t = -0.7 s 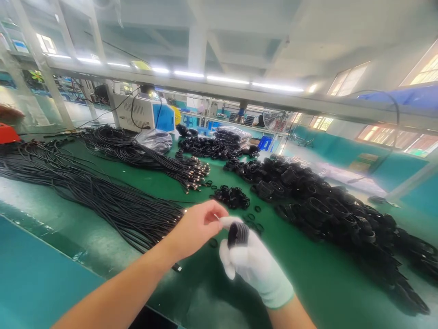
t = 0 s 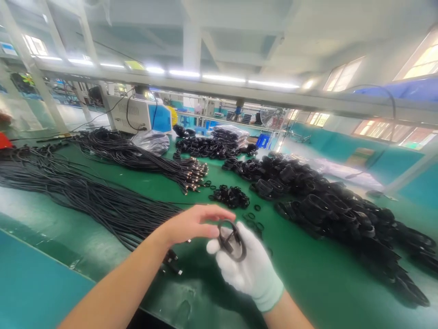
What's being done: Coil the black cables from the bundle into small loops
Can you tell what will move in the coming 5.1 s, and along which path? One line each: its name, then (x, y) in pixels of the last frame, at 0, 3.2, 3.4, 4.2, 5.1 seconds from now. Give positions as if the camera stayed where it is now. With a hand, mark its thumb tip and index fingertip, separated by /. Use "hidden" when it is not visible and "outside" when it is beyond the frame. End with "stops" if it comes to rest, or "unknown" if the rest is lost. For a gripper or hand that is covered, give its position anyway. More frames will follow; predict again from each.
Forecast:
black cable: hidden hidden hidden (213, 203) (238, 228)
left hand: (221, 232)/(235, 219) (146, 192)/(145, 187) (148, 198)/(148, 193) (194, 196)/(198, 196) (210, 237)/(210, 244)

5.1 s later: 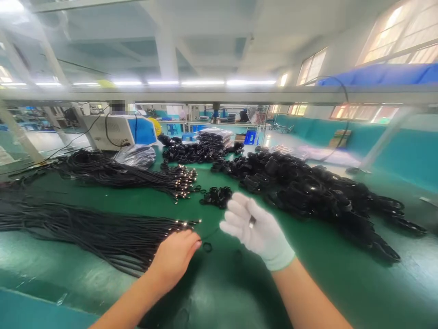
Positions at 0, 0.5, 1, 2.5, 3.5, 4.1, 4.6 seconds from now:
black cable: (222, 228) (214, 258) (231, 235) (218, 255) (215, 250) (206, 258) (206, 273)
left hand: (200, 243)/(202, 250) (207, 235)/(205, 239) (202, 250)/(204, 259) (193, 238)/(197, 245) (189, 239)/(195, 244) (205, 258)/(198, 254) (200, 244)/(199, 248)
right hand: (247, 200)/(245, 210) (214, 245)/(195, 253) (230, 212)/(231, 221) (219, 234)/(207, 232) (215, 228)/(206, 221) (202, 244)/(194, 241) (198, 260)/(194, 261)

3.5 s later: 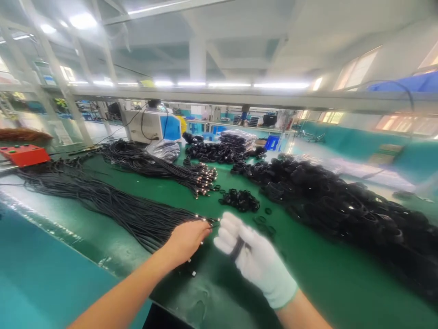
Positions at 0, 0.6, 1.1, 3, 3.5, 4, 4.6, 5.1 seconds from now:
black cable: (237, 249) (229, 254) (228, 268) outside (259, 287) (242, 259) (230, 270) (204, 310)
left hand: (210, 233)/(215, 239) (227, 254)/(220, 248) (223, 240)/(222, 243) unknown
right hand: (241, 227)/(231, 219) (226, 239)/(218, 235) (222, 254)/(218, 254) outside/(200, 314) (254, 285)/(225, 286) (234, 239)/(222, 245) (234, 240)/(222, 241) (203, 305)/(178, 297)

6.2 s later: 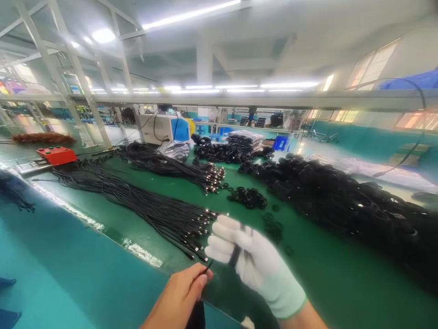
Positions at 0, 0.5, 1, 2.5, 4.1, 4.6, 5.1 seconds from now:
black cable: (235, 254) (222, 298) (233, 264) (227, 291) (218, 285) (220, 296) (229, 271)
left hand: (208, 276)/(214, 285) (215, 271)/(216, 269) (208, 274)/(212, 287) (218, 256)/(222, 260) (210, 272)/(221, 267) (217, 294)/(231, 287) (220, 256)/(235, 259)
right hand: (236, 232)/(232, 234) (216, 285)/(208, 284) (235, 241)/(225, 230) (224, 276)/(217, 278) (209, 318)/outside (219, 302)/(209, 289) (217, 299)/(212, 249)

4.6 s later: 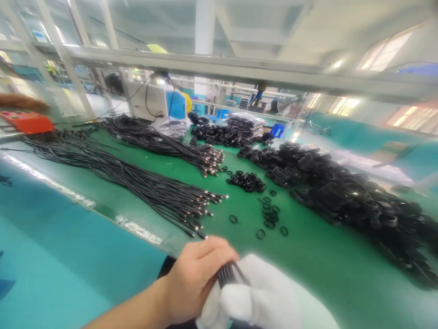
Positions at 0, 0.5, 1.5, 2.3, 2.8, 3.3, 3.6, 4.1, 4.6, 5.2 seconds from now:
black cable: (231, 276) (240, 253) (238, 230) (244, 225) (244, 236) (255, 224) (274, 207) (263, 211) (270, 220) (253, 218)
small black elastic band: (233, 219) hidden hidden hidden hidden hidden (236, 217) (241, 222) (248, 229) (244, 226)
left hand: (227, 274)/(243, 267) (229, 237)/(245, 240) (233, 219)/(235, 216) (234, 228)/(236, 224) (231, 221)/(232, 219) (231, 210)/(232, 208) (232, 218)/(234, 218) (243, 211)/(240, 218) (243, 230)/(243, 230) (242, 233)/(254, 207)
right hand: (233, 283)/(218, 268) (230, 280)/(220, 230) (234, 229)/(224, 231) (238, 215)/(229, 217) (238, 232)/(228, 236) (248, 223)/(242, 218) (268, 202)/(262, 198) (253, 209)/(249, 205) (267, 237)/(256, 226) (243, 235)/(235, 206)

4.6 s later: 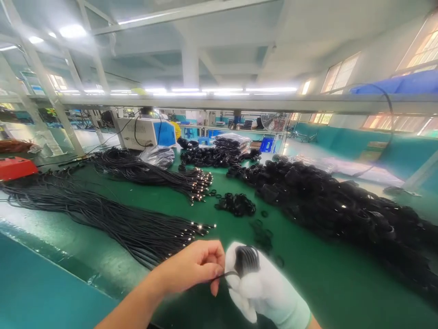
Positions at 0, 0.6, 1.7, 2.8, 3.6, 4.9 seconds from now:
black cable: (246, 261) (233, 257) (238, 253) (224, 251) (226, 258) hidden
small black elastic band: (228, 274) (226, 268) hidden hidden (227, 255) hidden
left hand: (220, 277)/(221, 277) (220, 281)/(234, 242) (225, 242)/(233, 229) (219, 249)/(220, 253) (216, 253)/(229, 233) (217, 246)/(218, 241)
right hand: (241, 288)/(233, 271) (222, 283)/(217, 242) (232, 277)/(218, 243) (220, 270)/(215, 249) (233, 246)/(211, 262) unknown

